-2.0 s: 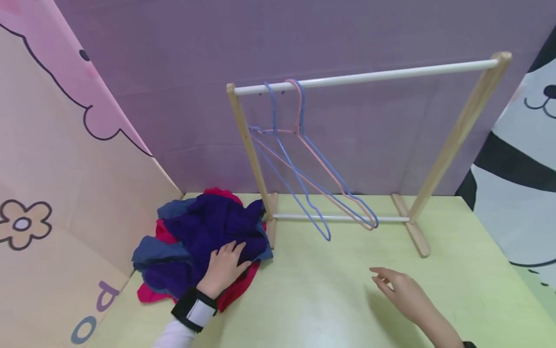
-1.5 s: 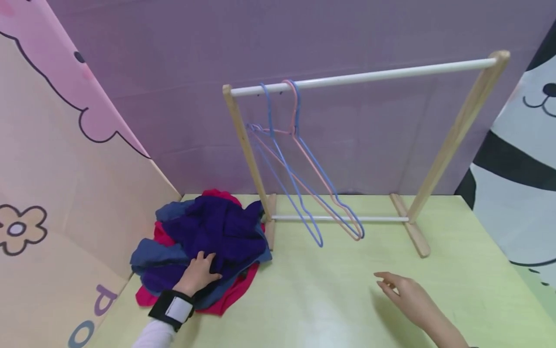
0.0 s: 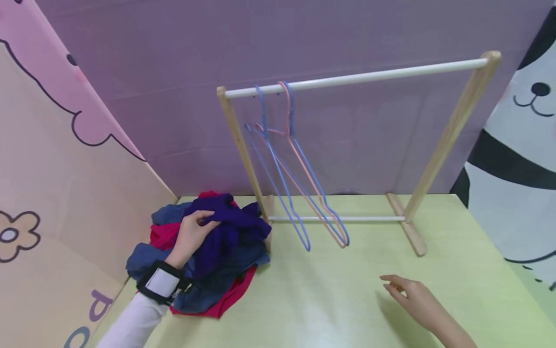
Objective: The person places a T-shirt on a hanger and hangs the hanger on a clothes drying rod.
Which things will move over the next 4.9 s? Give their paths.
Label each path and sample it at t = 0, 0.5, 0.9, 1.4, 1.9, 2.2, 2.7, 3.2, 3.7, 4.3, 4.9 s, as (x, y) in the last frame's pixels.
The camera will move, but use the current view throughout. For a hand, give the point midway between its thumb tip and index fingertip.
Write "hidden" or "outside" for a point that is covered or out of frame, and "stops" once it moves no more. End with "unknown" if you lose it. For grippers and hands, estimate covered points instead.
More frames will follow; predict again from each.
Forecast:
dark purple T-shirt: (226, 230) (247, 218) (290, 231) (310, 265) (307, 268) (309, 267) (309, 264) (320, 263) (329, 266) (330, 277) (330, 290)
left hand: (219, 217) (237, 197) (270, 202) (301, 237) (293, 240) (286, 254) (289, 279) (281, 265) (279, 247) (286, 255) (293, 266)
right hand: (384, 281) (385, 279) (383, 276) (356, 290) (349, 280) (347, 274) (355, 268) (380, 258) (399, 247) (379, 252) (332, 182)

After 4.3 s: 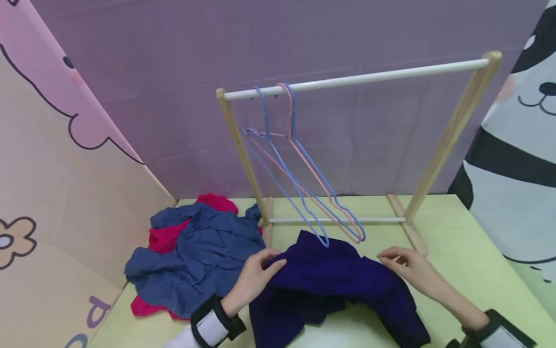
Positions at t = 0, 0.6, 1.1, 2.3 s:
dark purple T-shirt: (332, 280) (331, 292) stops
left hand: (287, 257) (294, 269) (294, 276) (292, 276)
right hand: (381, 253) (333, 183) (326, 181) (338, 162)

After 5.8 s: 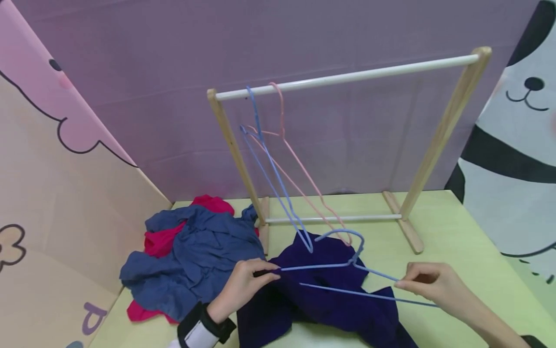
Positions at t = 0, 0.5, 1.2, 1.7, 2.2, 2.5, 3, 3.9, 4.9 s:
dark purple T-shirt: (323, 295) (325, 296) (325, 295) (318, 290) (315, 283) (315, 281) (313, 280) (316, 288) (330, 294)
blue wire hanger: (352, 276) (318, 280) (301, 280) (289, 265) (273, 252) (268, 251) (266, 253) (290, 265) (337, 272)
left hand: (281, 273) (290, 272) (296, 277) (285, 262) (268, 252) (261, 252) (261, 254) (286, 264) (297, 273)
right hand: (403, 287) (367, 294) (353, 289) (342, 292) (375, 302) (385, 295) (383, 290) (361, 287) (393, 292)

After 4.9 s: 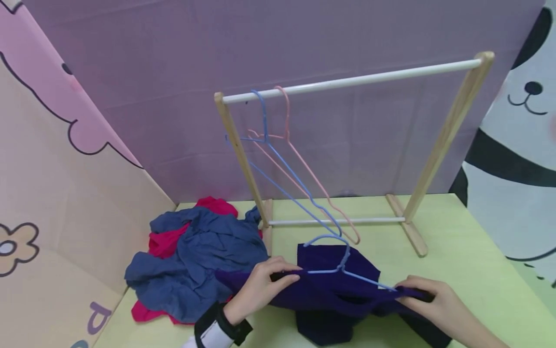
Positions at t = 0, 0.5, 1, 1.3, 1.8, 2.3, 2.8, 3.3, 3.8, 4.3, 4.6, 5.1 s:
dark purple T-shirt: (334, 295) (363, 299) (393, 284) (412, 260) (418, 212) (420, 198) (421, 204) stops
blue wire hanger: (341, 274) (380, 276) (418, 236) (426, 195) (438, 129) (427, 115) (424, 125) stops
left hand: (301, 273) (305, 275) (293, 274) (288, 280) (283, 289) (280, 289) (281, 290) (280, 292) (265, 286) (234, 258) (229, 259) (228, 273)
right hand: (397, 293) (439, 304) (474, 272) (483, 231) (492, 169) (481, 151) (474, 159) (473, 163) (470, 153) (444, 198) (419, 241) (405, 271)

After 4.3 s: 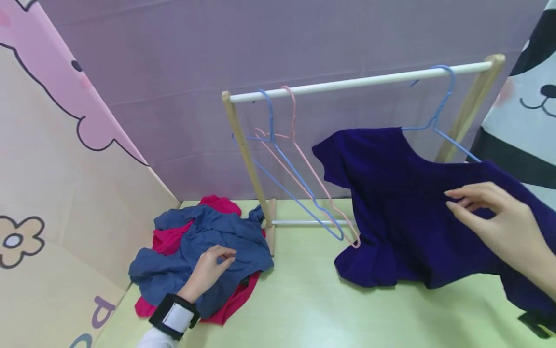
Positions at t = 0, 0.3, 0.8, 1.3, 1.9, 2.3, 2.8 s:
gray-blue T-shirt: (204, 251) (204, 251) (206, 250) (205, 252) (209, 250) (216, 242) (229, 219)
left hand: (237, 257) (232, 257) (231, 272) (229, 271) (222, 242) (216, 210) (219, 171)
right hand: (450, 201) (424, 244) (410, 274) (407, 284) (409, 288) unknown

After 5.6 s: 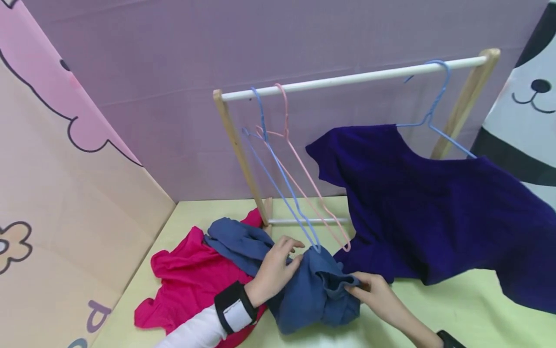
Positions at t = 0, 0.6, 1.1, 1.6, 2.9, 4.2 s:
left hand: (306, 254) (313, 304) (297, 282) (277, 257) (283, 262) (284, 270)
right hand: (345, 285) (344, 281) (362, 271) (382, 248) (366, 253) (328, 181)

